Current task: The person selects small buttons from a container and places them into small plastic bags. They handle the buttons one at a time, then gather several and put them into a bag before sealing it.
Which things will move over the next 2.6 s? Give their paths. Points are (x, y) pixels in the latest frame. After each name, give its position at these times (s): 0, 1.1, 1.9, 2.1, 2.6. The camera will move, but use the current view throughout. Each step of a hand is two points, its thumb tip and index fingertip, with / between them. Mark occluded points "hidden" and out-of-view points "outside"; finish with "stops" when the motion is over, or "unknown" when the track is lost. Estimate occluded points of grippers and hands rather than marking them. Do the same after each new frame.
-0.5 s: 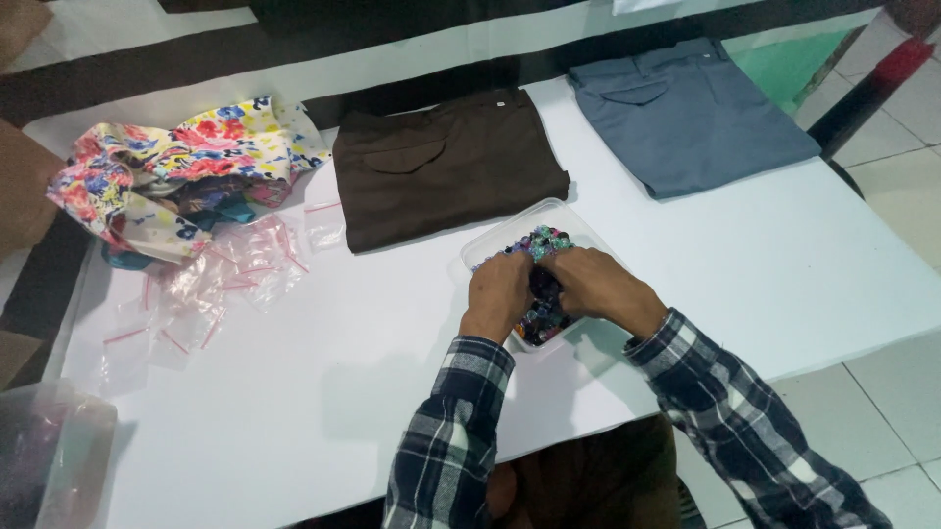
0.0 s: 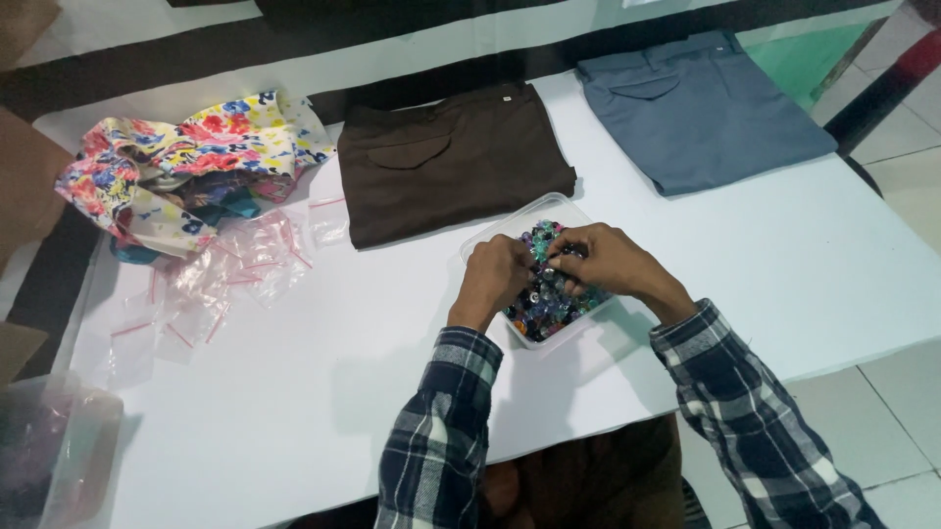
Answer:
small button: hidden hidden (562, 263) (558, 265) (542, 261)
left hand: (520, 272)/(529, 263) (523, 273)/(536, 263) (534, 269)/(543, 253) (535, 266)/(540, 254) (539, 257)/(546, 250)
right hand: (556, 266)/(547, 260) (556, 277)/(546, 281) (566, 268)/(552, 263) (559, 270)/(549, 265) (548, 268)/(543, 259)

